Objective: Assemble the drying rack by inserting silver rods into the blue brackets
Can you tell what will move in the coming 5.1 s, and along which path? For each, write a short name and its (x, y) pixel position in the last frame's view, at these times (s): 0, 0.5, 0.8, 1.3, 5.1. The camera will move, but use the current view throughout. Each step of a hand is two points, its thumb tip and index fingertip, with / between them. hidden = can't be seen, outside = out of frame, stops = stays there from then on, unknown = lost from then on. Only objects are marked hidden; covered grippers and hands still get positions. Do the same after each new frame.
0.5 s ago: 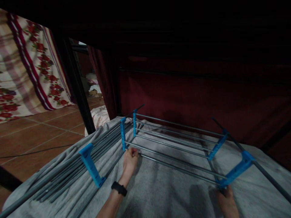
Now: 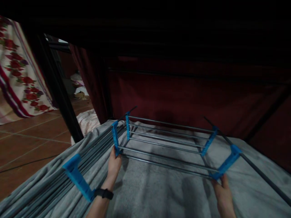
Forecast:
left hand: (119, 154)/(116, 145) (123, 151)/(118, 142) (125, 151)/(120, 143) (144, 164)/(141, 158) (133, 215)/(138, 212)

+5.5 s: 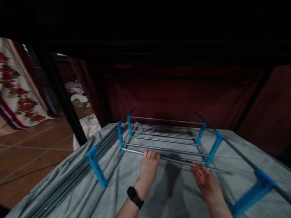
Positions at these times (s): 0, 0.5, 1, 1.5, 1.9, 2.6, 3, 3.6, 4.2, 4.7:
silver rod: (170, 160) (165, 154) (152, 148) (159, 149) (159, 148) (162, 147) (161, 144) (158, 144) (156, 144) (156, 144)
left hand: (155, 159)/(159, 159) (144, 150)/(149, 147) (138, 149)/(141, 146) (142, 151)/(144, 148) (143, 150)/(144, 148) (141, 148)/(145, 142) (123, 145)/(116, 141) (122, 139)/(121, 139) (125, 139)/(124, 142) (126, 141)/(125, 143)
right hand: (199, 164)/(198, 163) (195, 162)/(194, 161) (183, 145)/(184, 147) (191, 144)/(191, 146) (192, 144)/(191, 146) (170, 146)/(171, 146) (171, 145)/(172, 146) (171, 145)/(169, 146) (157, 154)/(156, 151) (162, 152)/(157, 146)

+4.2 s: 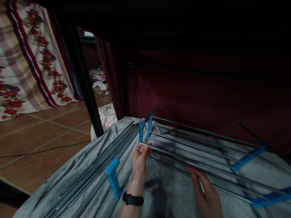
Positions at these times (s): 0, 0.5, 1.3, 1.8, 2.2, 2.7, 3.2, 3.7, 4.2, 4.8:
silver rod: (191, 163) (188, 162) (186, 175) (197, 184) (195, 191) (184, 183) (191, 187) (189, 205) (188, 209) (207, 210)
left hand: (149, 146)/(146, 147) (149, 147)/(147, 148) (151, 152)/(151, 155) (152, 160)/(153, 160) (166, 167)/(166, 167) (153, 167)/(155, 166) (157, 171)/(157, 169) (137, 173)/(139, 171) (174, 193)/(174, 191) (174, 188)/(173, 184)
right hand: (191, 177)/(187, 170) (194, 173)/(187, 161) (202, 187)/(198, 181) (244, 207)/(243, 199) (217, 209)/(208, 201) (252, 217)/(254, 208) outside/(267, 217) outside outside outside/(231, 217)

